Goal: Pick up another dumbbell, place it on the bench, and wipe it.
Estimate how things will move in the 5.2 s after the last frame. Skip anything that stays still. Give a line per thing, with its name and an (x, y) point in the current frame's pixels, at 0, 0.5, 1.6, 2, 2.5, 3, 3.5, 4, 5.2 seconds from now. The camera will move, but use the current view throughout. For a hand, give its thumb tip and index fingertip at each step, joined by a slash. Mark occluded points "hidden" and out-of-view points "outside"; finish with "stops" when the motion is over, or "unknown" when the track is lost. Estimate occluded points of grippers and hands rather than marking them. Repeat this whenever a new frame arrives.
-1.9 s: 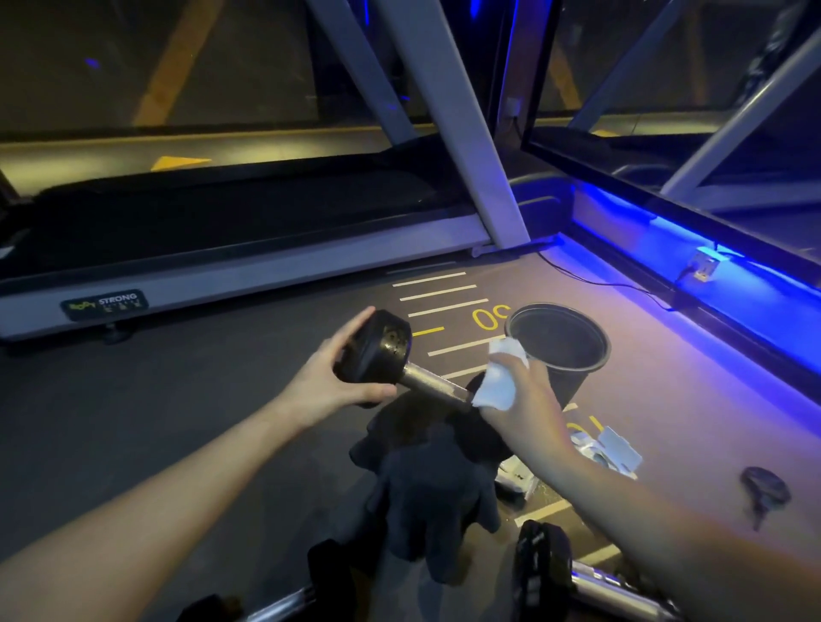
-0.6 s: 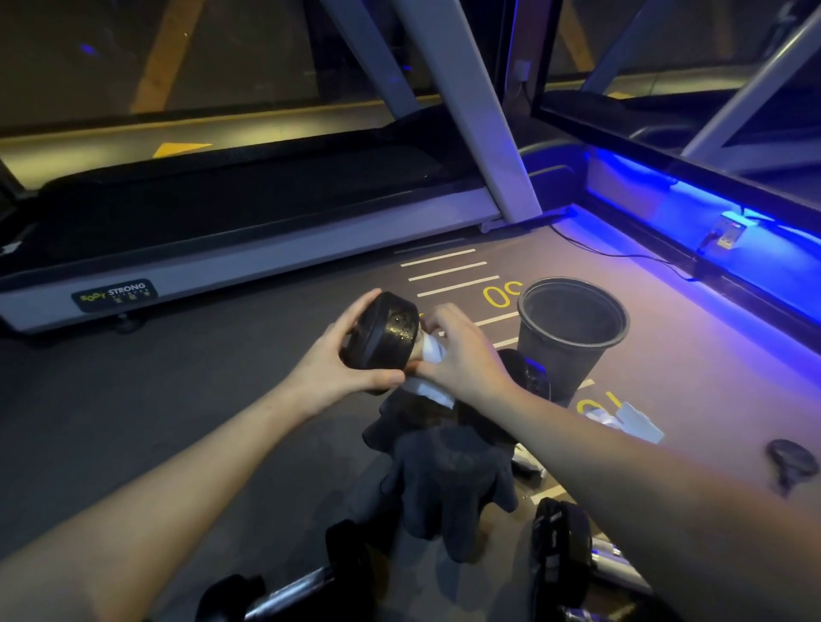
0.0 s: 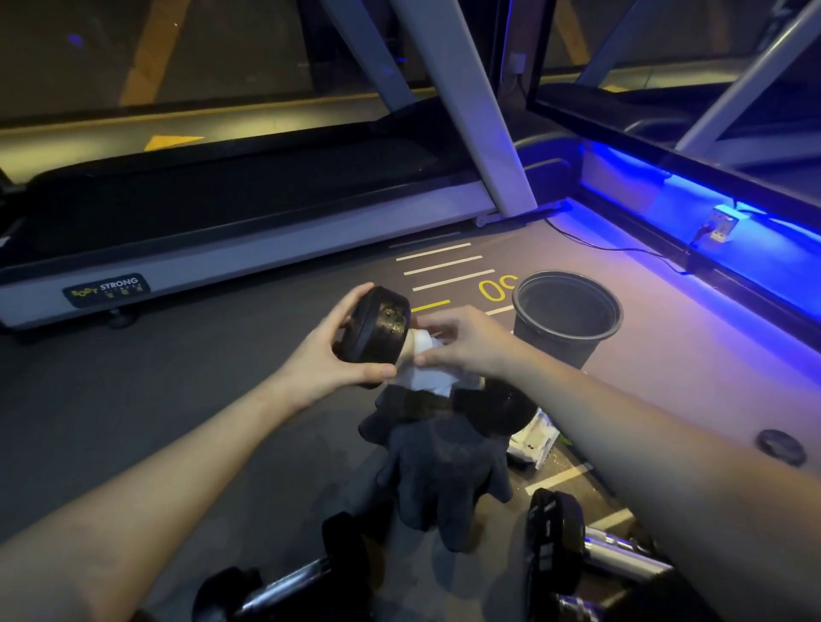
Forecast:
round black dumbbell with chrome handle: (434, 363) (440, 354) (438, 361) (448, 364) (444, 366) (449, 373) (451, 375) (450, 375) (458, 379)
white cleaning wipe: (431, 363) (417, 349) (415, 351) (423, 350) (434, 366) (454, 389) (449, 381) (462, 392) (471, 400)
left hand: (390, 373)/(377, 286) (386, 375)/(373, 290) (394, 391)/(375, 294) (402, 397)/(389, 290) (394, 391)/(382, 293) (404, 407)/(392, 295) (406, 407)/(400, 292) (399, 404)/(394, 296) (415, 415)/(405, 298)
right hand: (414, 364)/(405, 330) (394, 368)/(410, 345) (393, 372)/(402, 352) (397, 371)/(410, 359) (420, 384)/(429, 363) (455, 400)/(466, 383) (428, 386)/(440, 372) (463, 407)/(468, 384) (474, 415)/(474, 380)

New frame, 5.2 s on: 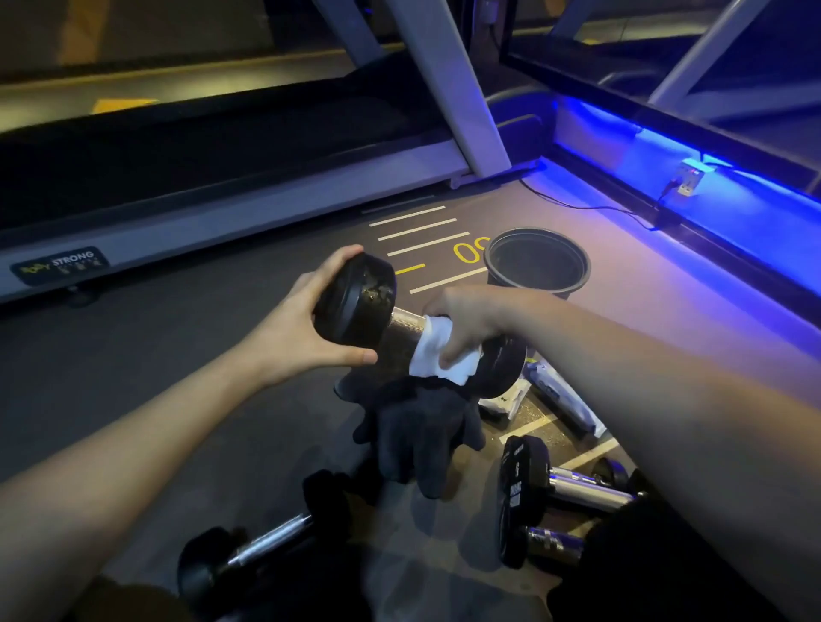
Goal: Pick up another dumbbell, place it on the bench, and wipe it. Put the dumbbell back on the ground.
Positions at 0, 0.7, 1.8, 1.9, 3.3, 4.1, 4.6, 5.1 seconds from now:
round black dumbbell with chrome handle: (423, 328) (423, 324) (412, 320) (412, 320) (403, 337) (245, 340) (237, 442) (252, 464)
white cleaning wipe: (439, 350) (446, 343) (461, 315) (468, 311) (473, 326) (305, 303) (275, 403) (287, 429)
left hand: (378, 362)/(364, 247) (382, 353)/(359, 243) (369, 339)/(347, 252) (369, 340)/(347, 252) (372, 342)/(328, 281) (200, 372)/(159, 327) (192, 468)/(163, 436) (205, 480)/(189, 452)
right hand: (441, 364)/(442, 331) (446, 360)/(442, 326) (450, 324)/(456, 279) (459, 316)/(471, 275) (455, 342)/(481, 294) (300, 321)/(301, 274) (275, 417)/(275, 384) (320, 391)/(307, 392)

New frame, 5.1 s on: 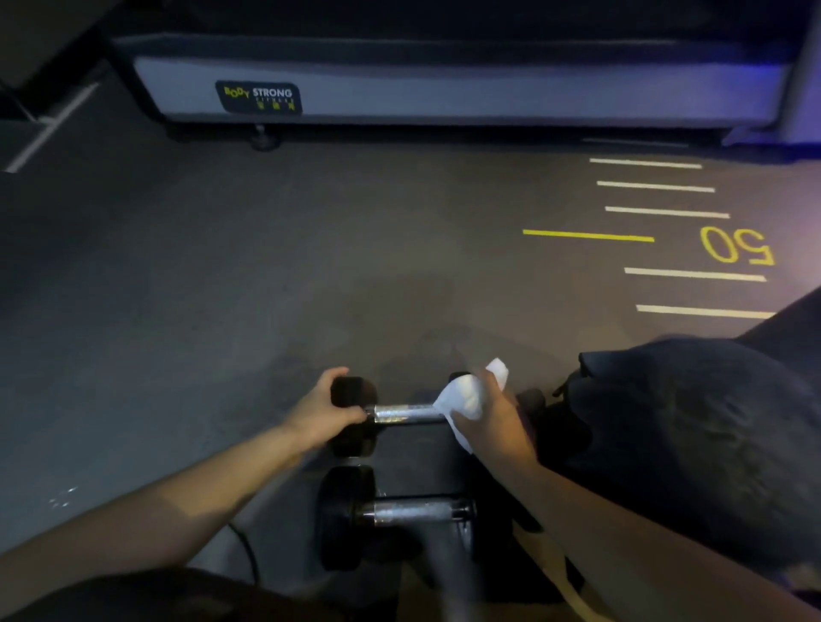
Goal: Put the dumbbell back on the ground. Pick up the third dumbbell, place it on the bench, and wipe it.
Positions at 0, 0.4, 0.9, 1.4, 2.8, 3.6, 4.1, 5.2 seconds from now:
angular black dumbbell with chrome handle: (746, 602) (746, 602) (746, 602) (746, 602) (727, 563) (641, 313) (632, 327) (629, 349)
white cleaning wipe: (464, 399) (504, 346) outside outside outside outside outside outside
left hand: (363, 418)/(349, 372) (418, 365)/(403, 292) outside outside outside outside (752, 359)/(804, 290) outside/(778, 273)
right hand: (519, 372)/(505, 367) (485, 364)/(514, 300) outside outside outside outside outside outside

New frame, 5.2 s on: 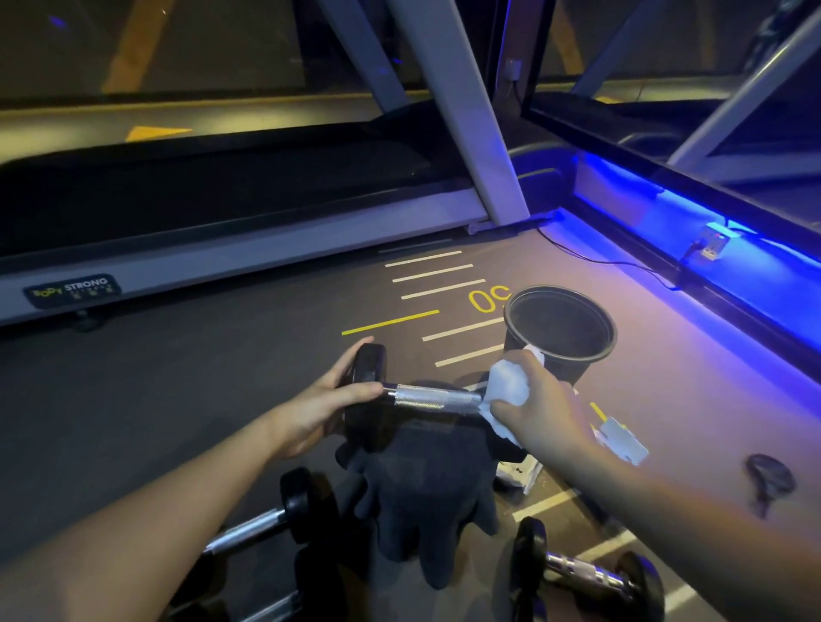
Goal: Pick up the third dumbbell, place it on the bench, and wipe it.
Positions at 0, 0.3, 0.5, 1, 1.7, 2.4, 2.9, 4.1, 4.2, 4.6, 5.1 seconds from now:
angular black dumbbell with chrome handle: (436, 399) (424, 375) (403, 378) (405, 392) (409, 382) (412, 382) (409, 383) (418, 388) (419, 387) (423, 391) (423, 399)
white cleaning wipe: (507, 390) (506, 375) (484, 392) (437, 372) (380, 384) (384, 377) (379, 373) hidden hidden hidden (393, 385)
left hand: (388, 396)/(382, 342) (380, 369)/(370, 298) (373, 370)/(357, 284) (369, 390)/(366, 300) (360, 385)/(358, 302) (364, 395)/(367, 304) (360, 398)/(364, 308) (369, 393)/(370, 310) (366, 397)/(369, 312) (367, 403)/(371, 316) (365, 413)/(372, 320)
right hand: (501, 403)/(502, 362) (500, 387)/(505, 347) (480, 395)/(483, 355) (424, 400)/(424, 317) (370, 391)/(380, 345) (354, 394)/(364, 348) (348, 395)/(358, 368) (362, 387)/(368, 371) (355, 394)/(364, 380) (369, 384)/(373, 373) (389, 406)/(392, 389)

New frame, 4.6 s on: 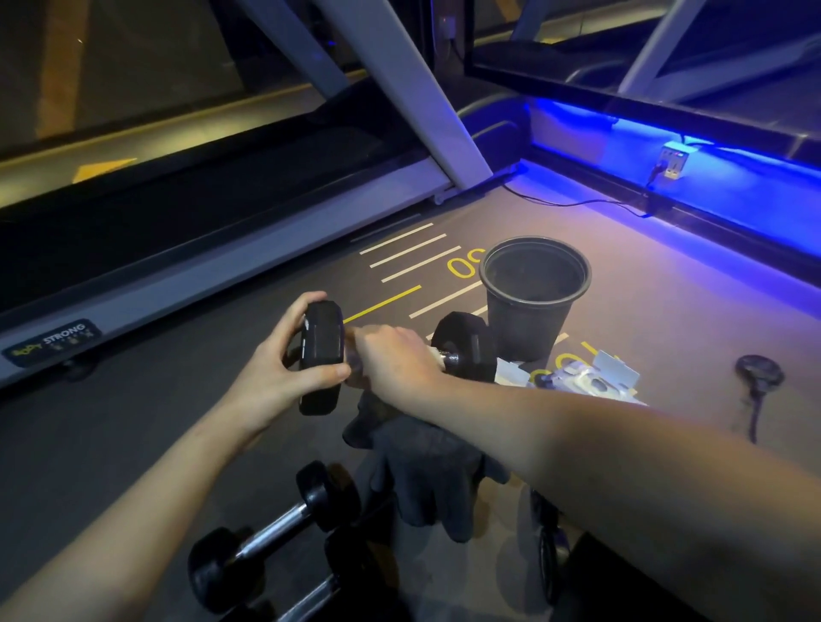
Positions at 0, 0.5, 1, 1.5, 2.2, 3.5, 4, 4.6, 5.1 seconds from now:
angular black dumbbell with chrome handle: (394, 355) (396, 360) (398, 358) (404, 357) (400, 361) (399, 360) (392, 363) (393, 362) (387, 371)
white cleaning wipe: hidden (375, 360) (405, 364) (411, 361) (404, 367) (400, 364) (422, 326) (483, 313) (456, 345)
left hand: (346, 378)/(334, 297) (346, 389)/(336, 300) (352, 380)/(338, 293) (362, 378)/(350, 285) (355, 382)/(343, 293) (349, 381)/(335, 298) (346, 381)/(330, 298) (347, 379)/(331, 298) (349, 382)/(315, 306)
right hand: (351, 364)/(353, 353) (374, 381)/(374, 364) (424, 377)/(418, 363) (422, 384)/(414, 371) (420, 381)/(416, 375) (410, 381)/(405, 351) (406, 348)/(406, 305) (452, 314)/(486, 273) (446, 361)/(441, 309)

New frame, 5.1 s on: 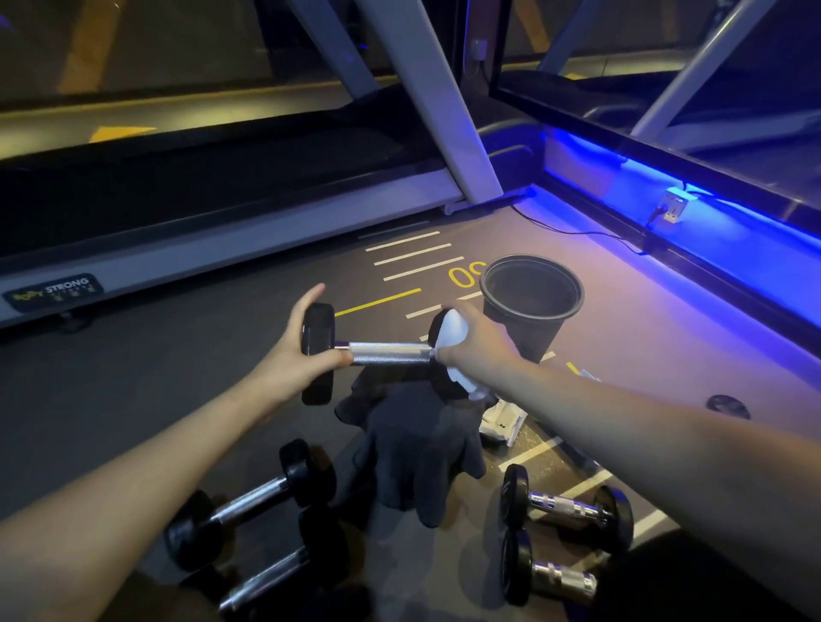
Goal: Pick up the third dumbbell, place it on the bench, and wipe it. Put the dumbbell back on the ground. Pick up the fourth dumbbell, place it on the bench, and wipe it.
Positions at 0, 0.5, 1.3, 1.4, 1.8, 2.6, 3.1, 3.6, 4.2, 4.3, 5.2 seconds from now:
angular black dumbbell with chrome handle: (387, 353) (376, 366) (230, 475) (225, 487) (232, 518) (233, 521) (253, 536) stops
small black dumbbell with knurled chrome handle: (564, 508) (564, 508) (564, 508) (564, 508) (564, 508) (564, 508) (564, 508) (564, 508) (571, 505) (564, 505) (577, 464)
white cleaning wipe: (453, 339) (434, 342) (281, 434) (269, 444) (268, 474) (268, 477) (351, 422) (584, 405) (632, 499) (624, 506) (638, 466)
left hand: (353, 355)/(330, 284) (333, 381)/(316, 327) (156, 523)/(152, 445) (152, 543)/(148, 467) (157, 572)/(161, 512) (182, 542)/(172, 491) (290, 428)/(286, 379) (497, 421)/(501, 383) (555, 495)/(555, 458) (552, 504)/(547, 463) (549, 464)/(557, 432)
right hand: (442, 352)/(444, 304) (430, 347)/(419, 314) (276, 447)/(263, 427) (265, 457)/(252, 436) (263, 488)/(255, 467) (259, 485)/(256, 457) (336, 431)/(333, 389) (572, 412)/(570, 373) (626, 513)/(622, 478) (615, 517)/(613, 483) (629, 481)/(625, 452)

